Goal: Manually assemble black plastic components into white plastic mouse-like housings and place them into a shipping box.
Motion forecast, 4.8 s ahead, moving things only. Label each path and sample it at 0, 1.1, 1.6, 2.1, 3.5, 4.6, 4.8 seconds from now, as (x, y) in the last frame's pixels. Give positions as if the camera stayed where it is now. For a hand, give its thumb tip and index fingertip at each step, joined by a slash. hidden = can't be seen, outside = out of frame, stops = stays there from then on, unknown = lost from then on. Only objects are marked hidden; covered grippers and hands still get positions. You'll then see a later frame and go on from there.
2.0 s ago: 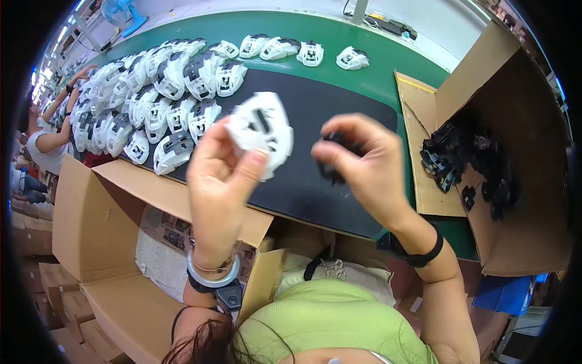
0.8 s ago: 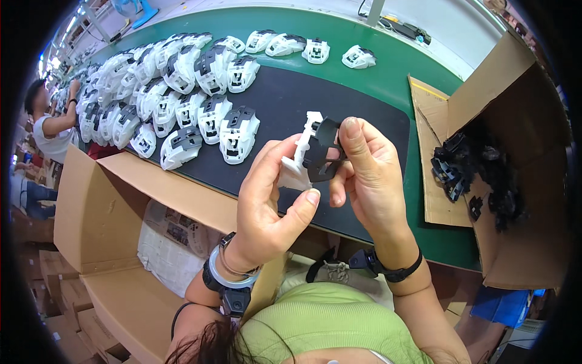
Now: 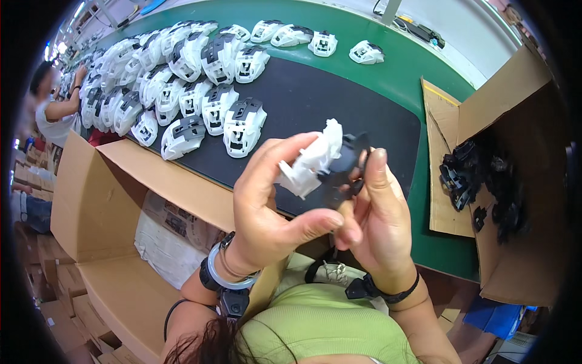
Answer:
white mouse housing: (312, 160) (323, 172) (342, 181) (341, 174) (358, 62) stops
black plastic insert: (346, 169) (346, 177) (346, 188) (339, 185) (365, 53) stops
white mouse housing: hidden hidden hidden hidden hidden (321, 147) (343, 180)
black plastic insert: hidden hidden hidden hidden hidden (420, 199) (363, 177)
left hand: (343, 220)/(307, 137) (339, 208)/(314, 174) (337, 191)/(335, 177) (350, 220)/(334, 156) (206, 224)/(194, 223) (303, 135)/(311, 115) (345, 182)/(346, 141)
right hand: (384, 146)/(344, 171) (356, 175)/(353, 180) (350, 205)/(356, 170) (315, 206)/(354, 165) (312, 171)/(307, 120) (445, 200)/(439, 191) (371, 174)/(363, 130)

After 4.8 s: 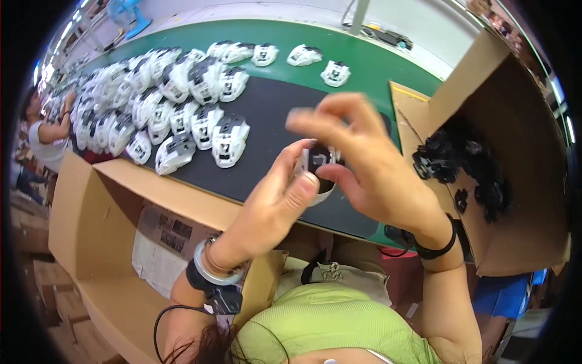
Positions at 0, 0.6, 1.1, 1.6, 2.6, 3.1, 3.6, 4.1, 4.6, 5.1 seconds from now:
white mouse housing: (312, 175) (296, 171) (278, 163) (285, 172) (362, 66) (329, 69) stops
black plastic insert: (321, 164) (317, 178) (287, 169) (287, 173) (366, 59) (333, 60) stops
white mouse housing: hidden hidden hidden hidden hidden hidden (129, 155) (334, 188) (315, 180) (298, 152)
black plastic insert: hidden hidden hidden hidden hidden hidden hidden (440, 159) (333, 183) (309, 151)
left hand: (309, 171)/(311, 142) (305, 196)/(295, 143) (278, 173)/(275, 155) (281, 177)/(281, 161) (160, 220)/(153, 221) (200, 295)/(184, 290) (104, 176)/(134, 127) (316, 194)/(314, 160) (324, 176)/(321, 154) (329, 183)/(313, 150)
right hand: (334, 166)/(318, 128) (331, 158)/(332, 144) (293, 166)/(305, 143) (284, 203)/(308, 159) (362, 56)/(381, 57) (372, 206)/(371, 162) (435, 175)/(434, 161) (431, 163)/(430, 165) (315, 146)/(316, 135) (339, 160)/(331, 148)

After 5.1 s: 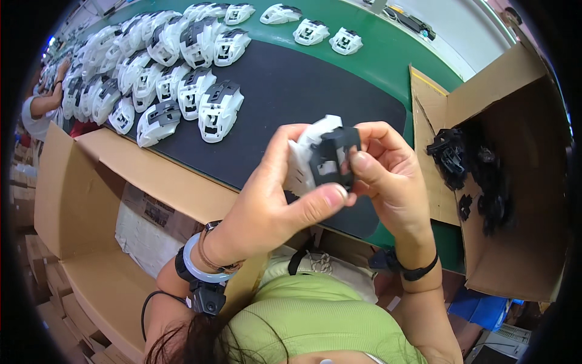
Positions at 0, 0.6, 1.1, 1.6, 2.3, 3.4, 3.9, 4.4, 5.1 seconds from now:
white mouse housing: (311, 153) (302, 152) (308, 156) (387, 53) (345, 44) stops
black plastic insert: (335, 159) (315, 150) (308, 148) (393, 46) (354, 37) stops
newspaper sheet: (153, 226) (153, 226) (153, 226) (153, 226) (163, 232) (307, 231) hidden hidden hidden
left hand: (339, 184)/(322, 134) (302, 152)/(306, 150) (334, 193)/(310, 140) (136, 136)/(115, 114) (202, 242)/(198, 231) (257, 241)/(248, 221) (253, 235)/(251, 218) (193, 240)/(190, 236) (182, 175)/(192, 131)
right hand: (353, 152)/(344, 134) (326, 158)/(349, 122) (305, 176)/(328, 129) (380, 38)/(395, 43) (342, 178)/(342, 144) (340, 248)/(332, 249) (270, 197)/(279, 189) (337, 275)/(330, 252) (432, 175)/(445, 160)

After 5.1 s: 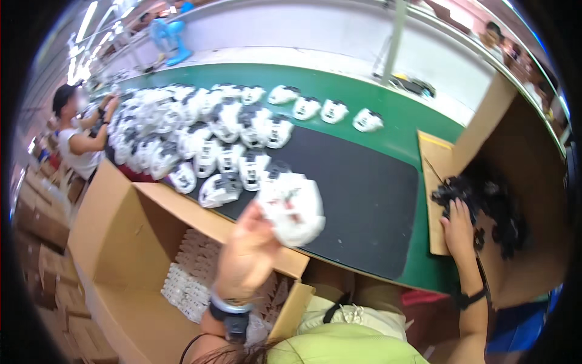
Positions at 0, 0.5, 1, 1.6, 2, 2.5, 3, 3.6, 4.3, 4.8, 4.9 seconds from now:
white mouse housing: (291, 207) (339, 228) (327, 214) (320, 216) (330, 229) (343, 236) (342, 233) (339, 226) (365, 134) (339, 125) (339, 125)
black plastic insert: hidden (437, 215) (338, 226) (328, 221) (336, 236) (346, 243) (344, 241) (340, 227) (371, 119) (344, 117) (344, 117)
left hand: (263, 226)/(268, 197) (321, 225)/(328, 200) (316, 229)/(324, 194) (329, 230)/(319, 204) (333, 244)/(330, 218) (339, 249)/(341, 226) (339, 245)/(334, 229) (336, 228)/(330, 217) (266, 223)/(237, 189) (277, 284)/(269, 281) (287, 289)/(282, 288)
right hand: (445, 219)/(454, 204) (436, 218)/(442, 212) (348, 217)/(340, 215) (332, 219)/(346, 208) (343, 239)/(336, 217) (353, 249)/(350, 225) (347, 241)/(353, 220) (331, 248)/(347, 210) (362, 119)/(365, 125) (359, 208)/(353, 174) (384, 244)/(381, 211)

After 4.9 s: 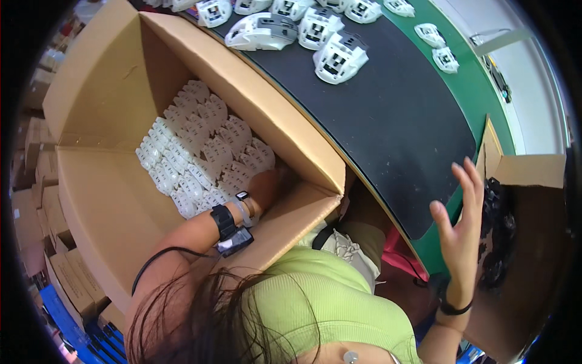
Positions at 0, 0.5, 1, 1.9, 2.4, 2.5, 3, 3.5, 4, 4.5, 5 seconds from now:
white mouse housing: (277, 185) (174, 143) (439, 142) (484, 152) (478, 152) (482, 157) (490, 158) (468, 151) (442, 72) (454, 52) (454, 52)
black plastic insert: hidden hidden (498, 231) (493, 165) (477, 163) (479, 166) (477, 166) (457, 158) (457, 55) (460, 48) (460, 48)
left hand: (281, 183)/(275, 178) (182, 151)/(198, 122) (403, 148)/(403, 98) (437, 188)/(434, 131) (427, 170)/(416, 154) (428, 173)/(415, 158) (425, 170)/(412, 160) (425, 198)/(421, 142) (404, 156)/(400, 83) (253, 152)/(247, 145) (236, 181)/(237, 165)
right hand: (435, 201)/(454, 165) (451, 253)/(459, 245) (493, 229)/(496, 223) (450, 165)/(456, 147) (445, 166)/(447, 171) (441, 164)/(451, 164) (437, 188)/(432, 160) (381, 180)/(429, 145) (443, 54)/(441, 60) (434, 116)/(443, 90) (428, 219)/(450, 198)

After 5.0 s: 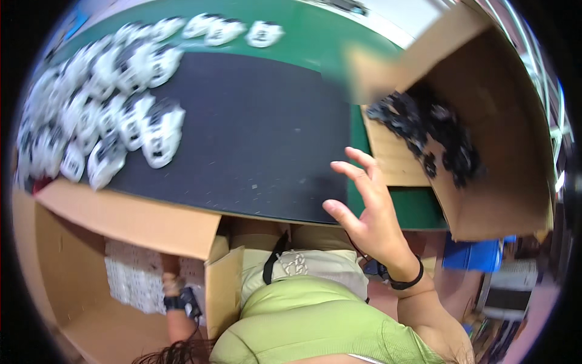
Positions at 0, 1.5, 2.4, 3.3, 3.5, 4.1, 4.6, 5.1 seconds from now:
white mouse housing: hidden (231, 162) (253, 171) (245, 172) (256, 178) (272, 35) stops
black plastic insert: hidden (249, 172) (258, 188) (245, 179) (255, 187) (278, 19) (280, 25) (280, 25)
left hand: (192, 264)/(184, 251) (240, 190)/(244, 137) (247, 204)/(245, 155) (234, 188)/(212, 158) (282, 227)/(225, 159) (110, 187)/(70, 166) (213, 238)/(201, 224) (104, 279)/(90, 260)
right hand: (335, 203)/(343, 167) (256, 166)/(272, 126) (271, 199)/(270, 159) (231, 224)/(254, 141) (245, 219)/(266, 149) (267, 21)/(283, 27) (296, 178)/(281, 133) (429, 167)/(435, 158)

